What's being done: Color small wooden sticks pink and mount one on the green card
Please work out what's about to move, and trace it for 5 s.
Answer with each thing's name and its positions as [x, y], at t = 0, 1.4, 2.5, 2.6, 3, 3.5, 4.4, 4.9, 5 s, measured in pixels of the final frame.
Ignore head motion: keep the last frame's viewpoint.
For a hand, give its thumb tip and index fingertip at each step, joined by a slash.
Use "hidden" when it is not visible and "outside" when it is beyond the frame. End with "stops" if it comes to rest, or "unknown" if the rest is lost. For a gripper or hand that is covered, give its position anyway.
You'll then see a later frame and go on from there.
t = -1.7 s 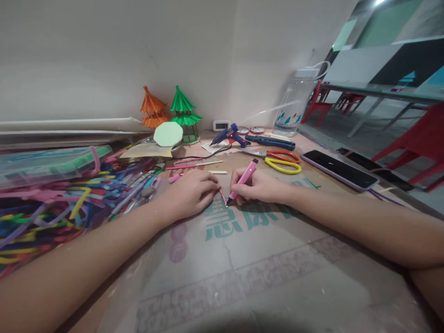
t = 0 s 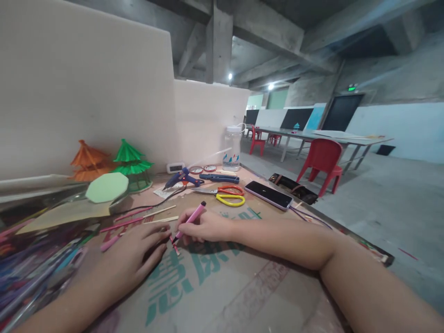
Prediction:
right hand: [174, 230]/[177, 232] [175, 238]/[181, 237] [176, 234]/[176, 234] [175, 233]/[179, 230] [175, 231]/[181, 230] [175, 236]/[181, 233] stops

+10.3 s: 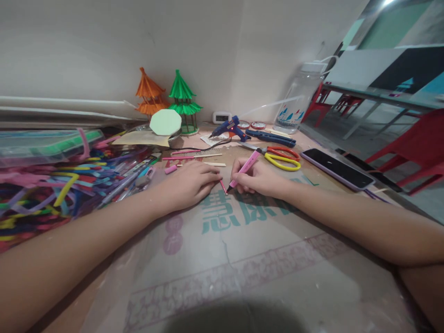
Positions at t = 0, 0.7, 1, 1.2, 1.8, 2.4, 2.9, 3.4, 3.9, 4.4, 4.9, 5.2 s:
right hand: [230, 179]/[236, 179] [231, 181]/[236, 180] [231, 180]/[236, 180] [230, 178]/[235, 178] [228, 175]/[233, 175] [231, 178]/[237, 178] [232, 181]/[237, 179] [233, 181]/[237, 179] [230, 179]/[236, 179] [228, 170]/[233, 172] stops

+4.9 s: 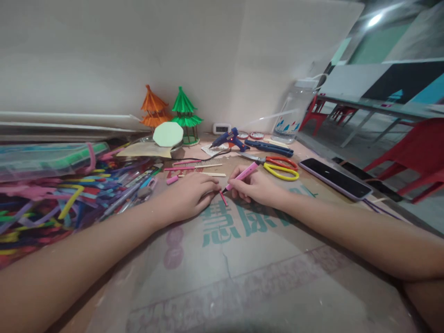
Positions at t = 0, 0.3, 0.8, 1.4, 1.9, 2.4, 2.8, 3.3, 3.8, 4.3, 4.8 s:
pink marker: [241, 177] [244, 176] [252, 171] [246, 174] [242, 176] [240, 174] [239, 173] [248, 164] [248, 166] [249, 164] [245, 170]
small wooden stick, pink: [223, 199] [223, 196] [222, 191] [222, 193] [222, 194] [221, 194] [221, 194] [223, 195] [194, 158] [184, 168] [184, 168]
small wooden stick, pale: hidden hidden hidden hidden hidden hidden hidden hidden [198, 176] [229, 211] [229, 201]
left hand: [214, 193]/[221, 193] [213, 193]/[223, 188] [210, 185]/[218, 180] [212, 188]/[221, 184] [212, 189]/[220, 185] [211, 189]/[220, 186] [209, 190]/[218, 182] [215, 191]/[213, 194] [191, 170]/[190, 174] [219, 196]/[220, 200] [225, 204]/[226, 202]
right hand: [227, 182]/[232, 184] [229, 180]/[234, 182] [234, 169]/[229, 172] [230, 177]/[234, 179] [227, 180]/[232, 184] [227, 177]/[231, 179] [227, 176]/[229, 178] [237, 162]/[236, 170] [236, 164]/[236, 170] [236, 163]/[236, 170] [232, 169]/[232, 175]

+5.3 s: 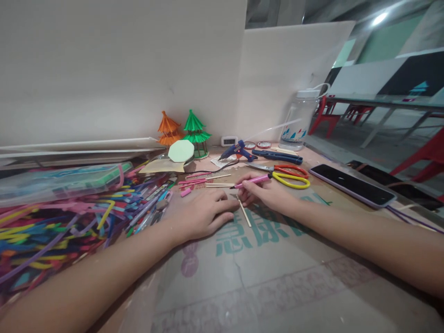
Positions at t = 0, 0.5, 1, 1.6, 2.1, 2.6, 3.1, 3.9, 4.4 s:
right hand: [238, 183]/[239, 185] [241, 181]/[246, 185] [239, 184]/[245, 187] [240, 185]/[244, 188] [241, 190]/[246, 193] [242, 192]/[247, 195] [240, 183]/[244, 187] [241, 189]/[246, 193] [242, 191]/[247, 194]

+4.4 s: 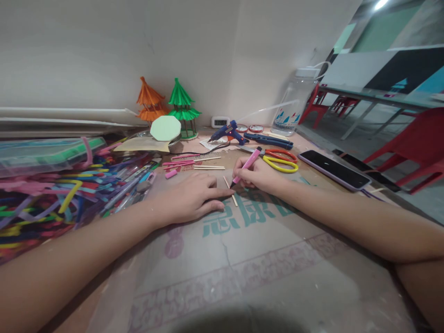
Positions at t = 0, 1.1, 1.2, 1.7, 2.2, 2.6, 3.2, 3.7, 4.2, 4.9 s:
right hand: [232, 174]/[237, 176] [230, 165]/[233, 168] [230, 165]/[233, 168] [231, 170]/[235, 173] [230, 166]/[234, 170] stops

